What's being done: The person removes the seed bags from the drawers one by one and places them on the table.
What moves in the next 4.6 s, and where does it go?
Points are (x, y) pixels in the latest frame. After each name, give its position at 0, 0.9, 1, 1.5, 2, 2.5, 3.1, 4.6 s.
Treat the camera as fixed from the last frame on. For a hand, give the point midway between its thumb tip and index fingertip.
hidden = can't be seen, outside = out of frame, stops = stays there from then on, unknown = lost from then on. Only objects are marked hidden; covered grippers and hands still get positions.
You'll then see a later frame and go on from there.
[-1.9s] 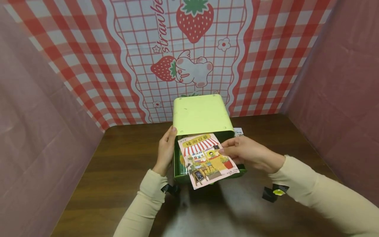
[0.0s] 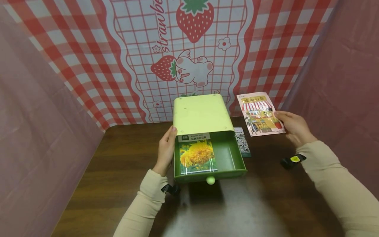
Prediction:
pink seed bag with shop illustration: (261, 114) (261, 131) (261, 133) (260, 138) (260, 140) (259, 141) stops
right hand: (275, 112) (275, 130) (275, 132) (274, 136) (274, 138) (272, 142) (272, 142) (235, 123)

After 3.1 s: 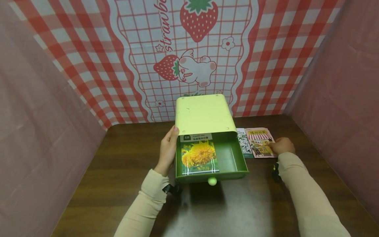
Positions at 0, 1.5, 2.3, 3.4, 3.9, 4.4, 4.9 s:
right hand: (275, 144) (238, 124) (209, 148) (206, 156) (205, 155) (205, 152) (207, 143)

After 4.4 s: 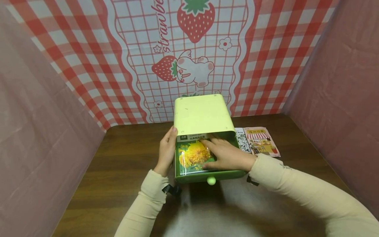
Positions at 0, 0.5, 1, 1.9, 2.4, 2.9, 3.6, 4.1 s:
yellow sunflower seed bag: (195, 154) (196, 154) (196, 154) (196, 154) (197, 154) (199, 152) (203, 153) (207, 161)
right hand: (204, 152) (206, 143) (212, 138) (212, 153) (214, 154) (217, 149) (224, 150) (228, 160)

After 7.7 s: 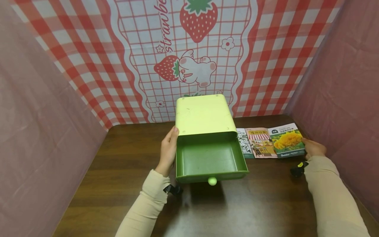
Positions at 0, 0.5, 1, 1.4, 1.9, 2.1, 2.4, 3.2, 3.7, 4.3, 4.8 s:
right hand: (306, 139) (302, 143) (303, 147) (302, 149) (301, 150) (301, 148) (299, 142) (266, 122) (245, 131) (226, 166) (218, 184)

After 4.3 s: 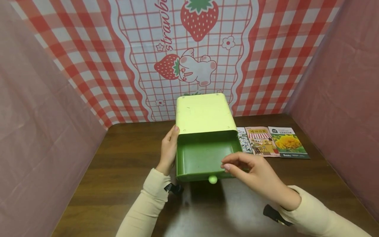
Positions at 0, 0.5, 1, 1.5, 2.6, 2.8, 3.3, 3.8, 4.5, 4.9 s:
green drawer with round knob: (211, 157) (211, 157) (211, 157) (211, 157) (207, 144) (208, 142) (207, 138) stops
green drawer with round knob: hidden hidden hidden hidden (199, 153) (199, 153) (199, 153) (199, 153) (206, 150) (206, 150)
right hand: (227, 165) (218, 183) (215, 185) (213, 182) (208, 153) (208, 150) (207, 143) (207, 143) (208, 156) (206, 154)

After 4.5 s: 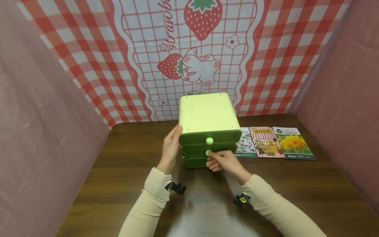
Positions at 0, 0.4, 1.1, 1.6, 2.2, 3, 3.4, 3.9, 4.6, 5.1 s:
green drawer with round knob: (209, 151) (209, 151) (210, 152) (211, 157) (212, 162) (214, 168) stops
right hand: (211, 156) (209, 154) (210, 156) (211, 164) (214, 175) (216, 189) (217, 193) (217, 195) (230, 206) (233, 170)

